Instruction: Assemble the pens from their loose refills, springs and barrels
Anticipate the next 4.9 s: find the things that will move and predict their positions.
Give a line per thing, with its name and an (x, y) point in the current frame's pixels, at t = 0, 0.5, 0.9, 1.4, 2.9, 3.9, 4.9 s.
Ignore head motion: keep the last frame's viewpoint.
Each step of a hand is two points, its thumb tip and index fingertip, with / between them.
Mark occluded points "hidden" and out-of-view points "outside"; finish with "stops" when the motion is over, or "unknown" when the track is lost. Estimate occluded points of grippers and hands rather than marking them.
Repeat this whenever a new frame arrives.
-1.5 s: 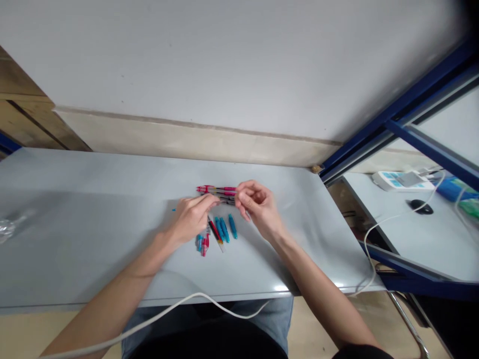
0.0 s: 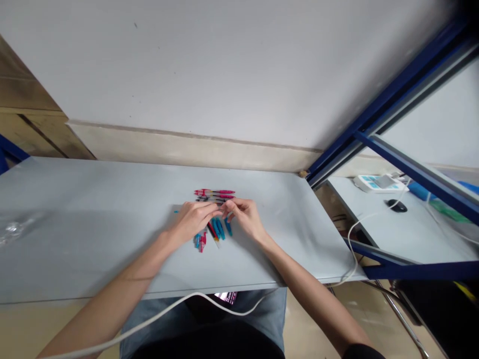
clear pen barrel with blue clip: hidden hidden hidden (220, 204) (213, 198) stops
blue pen grip section: (228, 227) (228, 217) (237, 191) (235, 196) (225, 197) (228, 196) (229, 196)
left hand: (220, 211)/(216, 216) (216, 207)/(218, 209) (215, 204)/(217, 207) (218, 207)/(222, 210) (217, 199)/(215, 198) (217, 197)/(218, 193) (217, 196)/(218, 197)
right hand: (225, 202)/(224, 212) (229, 221)/(222, 212) (232, 194)/(231, 189) (231, 196)/(232, 197) (229, 193)/(226, 199) (229, 194)/(228, 194) (231, 189)/(236, 205)

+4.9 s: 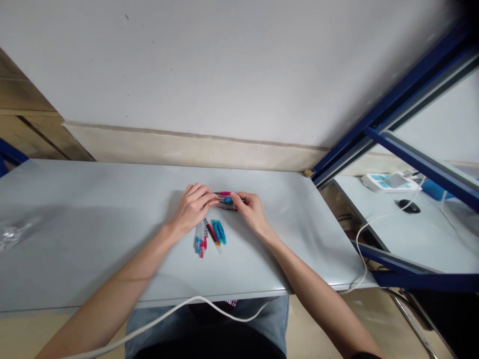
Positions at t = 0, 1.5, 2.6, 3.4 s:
clear pen barrel with blue clip: (215, 200) (212, 196) (212, 201) (208, 211)
blue pen grip section: (229, 200) (226, 195) (228, 202) (230, 212)
left hand: (217, 200)/(218, 200) (209, 196)/(212, 201) (213, 200)/(214, 205) (214, 211)/(214, 210)
right hand: (231, 192)/(237, 209) (244, 192)/(239, 196) (244, 196)/(241, 196) (224, 212)/(223, 213)

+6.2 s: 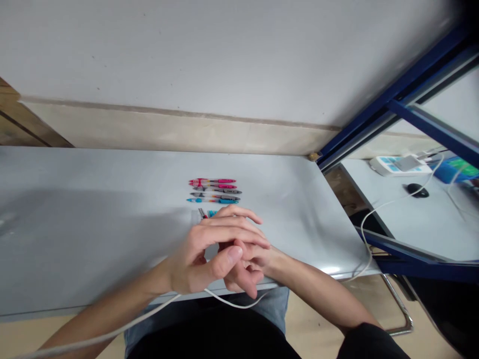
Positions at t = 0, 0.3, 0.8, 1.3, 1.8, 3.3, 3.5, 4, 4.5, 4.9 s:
clear pen barrel with blue clip: (195, 217) (195, 217) hidden hidden hidden (184, 235) (184, 233) (194, 214) (206, 192) (205, 195)
left hand: (248, 252)/(275, 252) (245, 249)/(272, 249) (251, 248)/(271, 244) (241, 240)/(272, 233) (234, 230)/(265, 226) (189, 213)/(198, 200) (189, 213)/(198, 197) (194, 218)/(201, 200) (203, 189)/(218, 179) (213, 192)/(214, 192)
right hand: (212, 252)/(236, 257) (232, 245)/(242, 271) (226, 243)/(234, 270) (239, 231)/(247, 282) (237, 222)/(244, 268) (206, 217)/(207, 219) (205, 217)/(208, 217) (204, 215)/(204, 215) (233, 170)/(228, 180) (229, 174)/(229, 179)

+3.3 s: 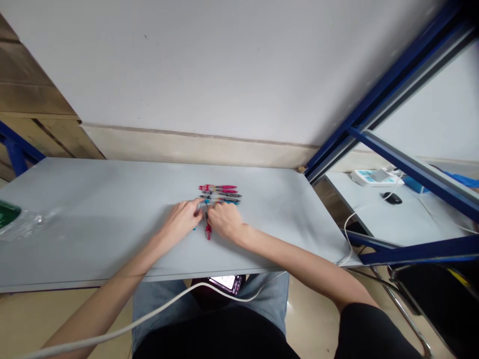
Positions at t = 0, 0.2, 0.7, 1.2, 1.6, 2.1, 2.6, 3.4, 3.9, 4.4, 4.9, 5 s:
clear pen barrel with blue clip: (195, 225) (195, 224) (205, 207) (215, 189) (214, 192) (212, 189) (212, 189) (213, 193) (214, 194) (216, 192) (207, 187) (207, 188)
black ink refill: hidden hidden hidden (234, 180) (232, 181) (224, 183) (224, 183) (219, 190) (219, 193) (219, 189) hidden hidden
left hand: (199, 210)/(206, 201) (199, 210)/(206, 199) (203, 214)/(209, 200) (212, 189)/(224, 182) (220, 192)/(220, 193) (216, 190)/(219, 192) (216, 189)/(219, 191) (216, 192)/(220, 194) (219, 197)/(220, 195) (214, 194)/(218, 194) (207, 187)/(212, 188) (206, 187)/(211, 188)
right hand: (213, 215)/(213, 217) (212, 215)/(214, 216) (211, 213)/(211, 214) (235, 174)/(232, 183) (233, 177)/(232, 183) (231, 179)/(227, 182) (234, 178)/(232, 182) (220, 188)/(222, 196) (222, 188)/(222, 193) (221, 189)/(222, 188) (212, 214)/(208, 214) (210, 216)/(208, 213)

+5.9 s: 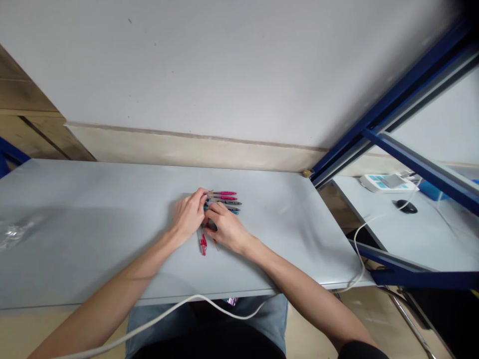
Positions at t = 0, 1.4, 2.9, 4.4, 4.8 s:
clear pen barrel with blue clip: (204, 196) (209, 196) (214, 204) (216, 199) (217, 202)
blue pen grip section: (223, 231) (223, 231) (229, 200) (230, 199) (230, 203)
left hand: (205, 196)/(209, 196) (208, 200)/(216, 201) (217, 206)/(220, 204) (211, 202)/(215, 201) (214, 205)/(218, 203)
right hand: (205, 227)/(205, 225) (219, 198)/(221, 195) (237, 191)/(228, 198) (232, 194)/(229, 194) (234, 193)/(235, 210)

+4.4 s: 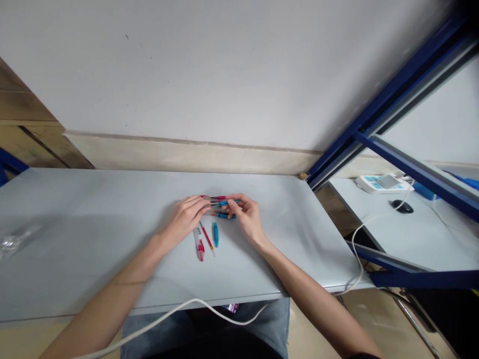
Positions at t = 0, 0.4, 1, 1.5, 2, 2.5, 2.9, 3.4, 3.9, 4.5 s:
clear pen barrel with blue clip: (213, 204) (214, 207) (212, 210) (210, 209) (205, 213) stops
blue pen grip section: (227, 203) (227, 208) (225, 211) (221, 209) (226, 215) stops
clear pen barrel with red clip: (199, 245) (199, 245) (199, 245) (199, 245) (199, 245) (199, 245) (199, 245) (200, 247) (182, 221) (204, 208)
red ink refill: (207, 238) (207, 238) (207, 238) (207, 238) (207, 238) (207, 238) (207, 238) (210, 225) (212, 212) (226, 201)
left hand: (208, 207)/(212, 206) (212, 210)/(215, 208) (212, 209)/(212, 210) (210, 209)/(209, 210) (207, 215)/(208, 215) (205, 215)/(205, 217) (195, 206)/(195, 210) (198, 234)/(191, 241) (185, 218)/(180, 227) (209, 210)/(211, 211)
right hand: (229, 198)/(226, 199) (231, 197)/(232, 214) (228, 200)/(235, 219) (224, 207)/(223, 208) (226, 217)/(224, 216) (229, 220)/(226, 219) (220, 220)/(216, 221) (203, 233)/(210, 233) (214, 213)/(217, 223) (236, 193)/(236, 199)

